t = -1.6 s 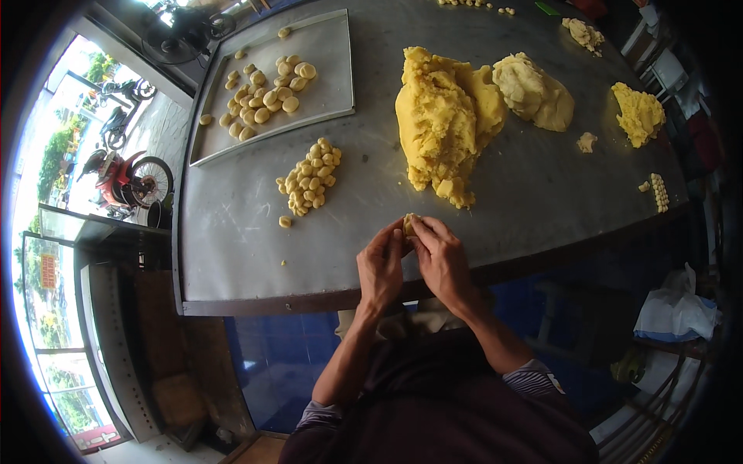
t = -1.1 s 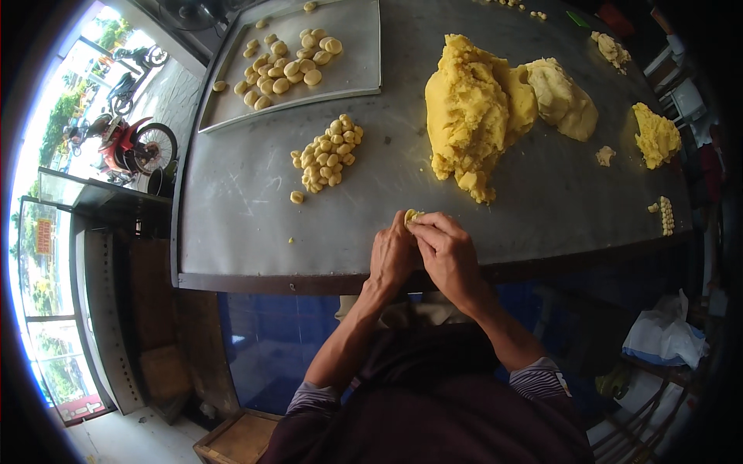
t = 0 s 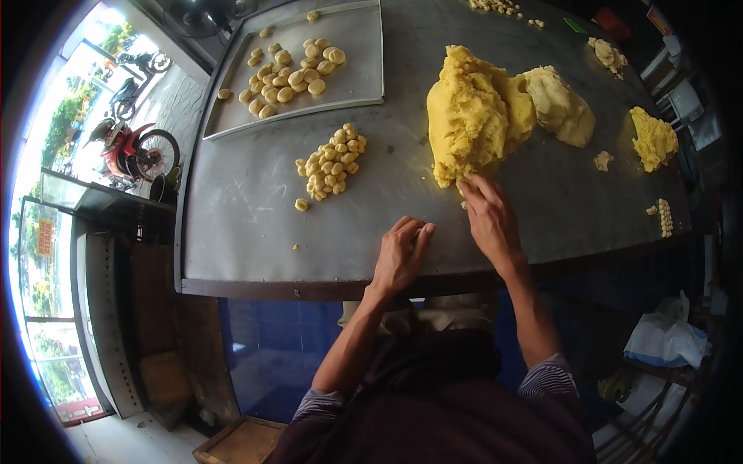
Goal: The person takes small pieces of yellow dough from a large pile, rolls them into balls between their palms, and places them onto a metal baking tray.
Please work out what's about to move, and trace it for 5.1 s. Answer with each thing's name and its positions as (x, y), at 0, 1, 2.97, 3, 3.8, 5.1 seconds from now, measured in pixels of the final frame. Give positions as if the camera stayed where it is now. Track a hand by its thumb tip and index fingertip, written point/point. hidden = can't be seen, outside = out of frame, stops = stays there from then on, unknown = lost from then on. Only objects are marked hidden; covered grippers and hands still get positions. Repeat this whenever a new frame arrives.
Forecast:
small round dough piece: (302, 204) (302, 204) hidden hidden (409, 219) (414, 235)
small yellow dough lump: hidden (468, 210) hidden hidden (489, 217) hidden
left hand: (434, 228)/(425, 233) (361, 207)/(357, 207) (396, 195)/(388, 182) (396, 200)/(388, 188) (397, 209)/(396, 206) (424, 236)/(417, 225)
right hand: (469, 202)/(458, 183) (478, 218)/(475, 200) (501, 208)/(499, 182) (501, 212)/(499, 185) (497, 235)/(490, 210) (420, 244)/(412, 233)

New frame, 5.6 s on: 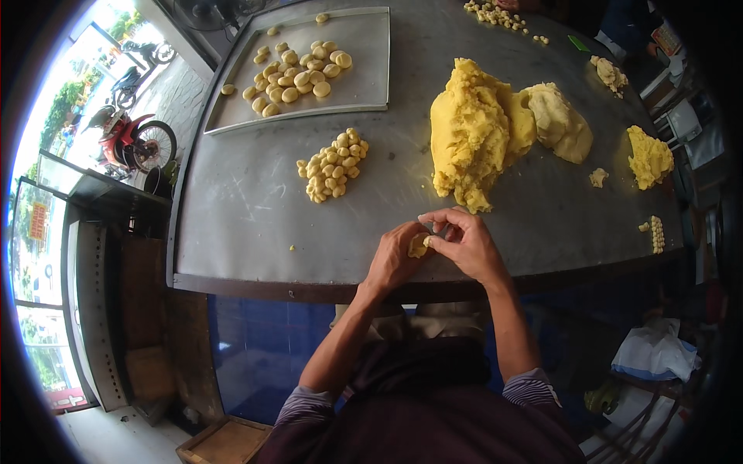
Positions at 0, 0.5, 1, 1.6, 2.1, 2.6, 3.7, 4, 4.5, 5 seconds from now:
small round dough piece: (418, 245) (420, 236) (420, 241) hidden hidden (383, 234) hidden hidden hidden hidden
small yellow dough lump: hidden hidden hidden hidden hidden (476, 205) (496, 204) (492, 212) (503, 219) (484, 236)
left hand: (432, 252)/(427, 238) (442, 239)/(427, 229) (431, 246)/(426, 233) (400, 212)/(407, 229) (399, 228)/(397, 221) (378, 183)/(374, 193) (357, 208)/(343, 201) (401, 196)/(385, 183) (406, 197)/(394, 177) (372, 229)/(366, 215)
right hand: (428, 248)/(424, 216) (489, 208)/(490, 199) (429, 244)/(427, 217) (449, 184)/(448, 167) (479, 219)/(474, 198) (484, 209)/(484, 190) (501, 209)/(499, 184) (501, 222)/(501, 198) (504, 222)/(503, 207) (495, 252)/(485, 236)

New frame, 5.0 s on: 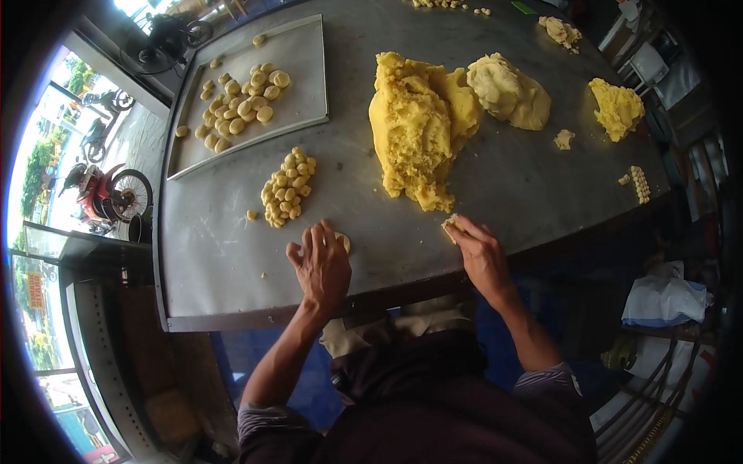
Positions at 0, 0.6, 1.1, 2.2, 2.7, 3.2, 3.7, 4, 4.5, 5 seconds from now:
small round dough piece: (342, 242) (383, 234) (371, 238) (375, 243) (382, 248) (359, 244) (337, 239) (332, 238) (339, 246) hidden
small yellow dough lump: (449, 226) (387, 219) hidden hidden hidden hidden hidden hidden hidden hidden
left hand: (336, 241)/(327, 229) (368, 228)/(380, 224) (380, 243)/(372, 235) (395, 246)/(384, 231) (394, 250)/(393, 237) (343, 224)/(359, 231) (339, 232)/(331, 222) (320, 219)/(318, 222) (340, 249)/(339, 237) (274, 229)/(270, 220)
right hand: (464, 240)/(449, 226) (393, 241)/(384, 216) (382, 246)/(372, 232) (389, 235)/(386, 212) (386, 242)/(377, 215) (437, 219)/(433, 206) (438, 207)/(446, 179) (434, 201)/(439, 179) (447, 215)/(446, 200) (450, 211)/(453, 189)

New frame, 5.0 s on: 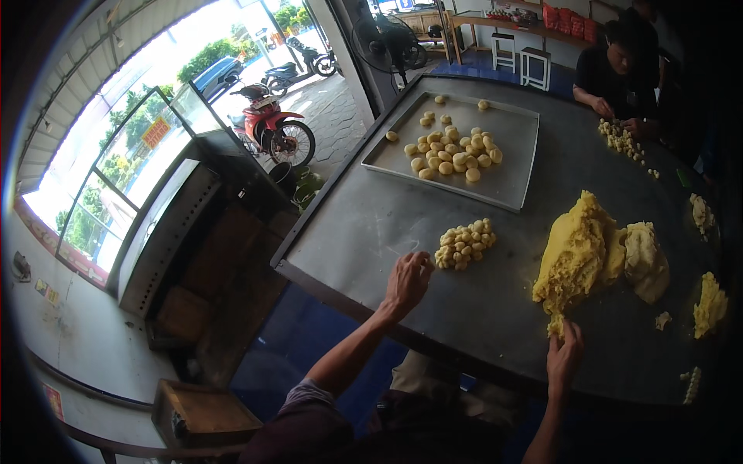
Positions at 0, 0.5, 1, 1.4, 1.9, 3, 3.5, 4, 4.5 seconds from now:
small round dough piece: hidden hidden hidden (468, 312) (509, 318) (493, 338) (487, 329) (480, 320) (473, 310)
small yellow dough lump: (556, 328) (561, 319) (574, 333) (554, 340) (514, 315) hidden hidden hidden hidden
left hand: (427, 266)/(427, 257) (503, 290)/(495, 271) (488, 296)/(486, 285) (464, 313)/(466, 302) (503, 317)/(506, 312) (499, 344)/(503, 330) (495, 301)/(499, 321) (483, 315)/(484, 310) (486, 277)/(478, 278)
right hand: (555, 335)/(567, 319) (562, 329)/(572, 309) (577, 335)/(581, 318) (556, 359)/(553, 341) (506, 336)/(514, 312) (501, 330)/(512, 304) (555, 321)/(573, 299) (552, 348)/(556, 327) (554, 335)/(560, 324)

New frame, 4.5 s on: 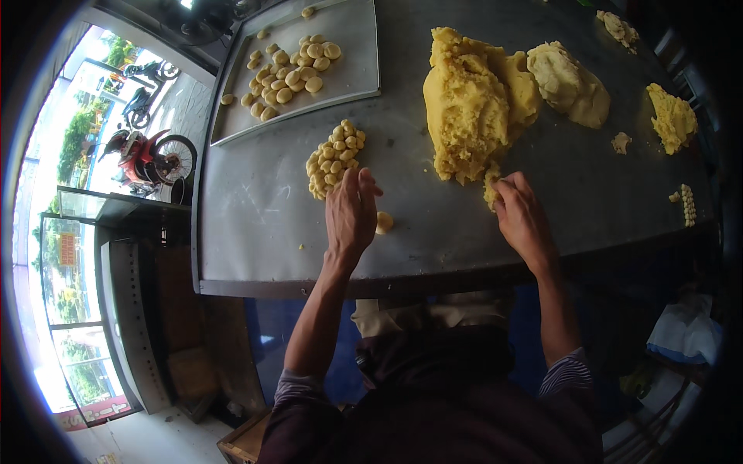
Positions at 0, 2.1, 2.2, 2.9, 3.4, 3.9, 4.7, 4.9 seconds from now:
small round dough piece: hidden (380, 224) (384, 227) (382, 224) (441, 209) (429, 219) (433, 215) (420, 181)
left hand: (376, 180)/(370, 185) (388, 186)/(377, 172) (390, 188)/(378, 176) (373, 212)/(371, 207) (427, 204)/(433, 198) (432, 225)/(425, 216) (431, 225)/(427, 222) (405, 207)/(417, 219)
right hand: (494, 205)/(496, 189) (510, 216)/(505, 194) (508, 224)/(499, 201) (529, 166)/(517, 145) (446, 224)/(441, 199) (432, 230)/(425, 216) (432, 210)/(421, 182) (439, 179)/(432, 159)

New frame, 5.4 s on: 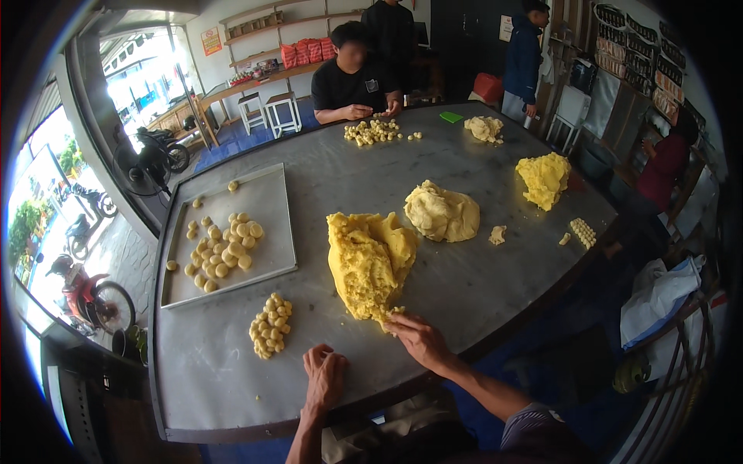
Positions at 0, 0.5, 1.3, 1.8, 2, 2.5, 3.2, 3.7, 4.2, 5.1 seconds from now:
small round dough piece: (302, 267) (267, 208) stops
left hand: (339, 359)/(338, 353) (317, 327)/(314, 332) (288, 306)/(286, 298) (270, 311)/(267, 306) (274, 327)/(277, 317) (339, 368)/(326, 359) (337, 337)/(327, 327) (325, 367)/(318, 360) (354, 353)/(358, 347) (378, 372)/(371, 362)
right hand: (397, 334)/(389, 322) (385, 327)/(385, 312) (385, 328)/(386, 309) (400, 319)/(389, 306) (409, 329)/(400, 307) (409, 324)/(401, 316) (432, 330)/(417, 313) (434, 316)/(419, 300) (375, 363)/(363, 340) (366, 370)/(355, 346)

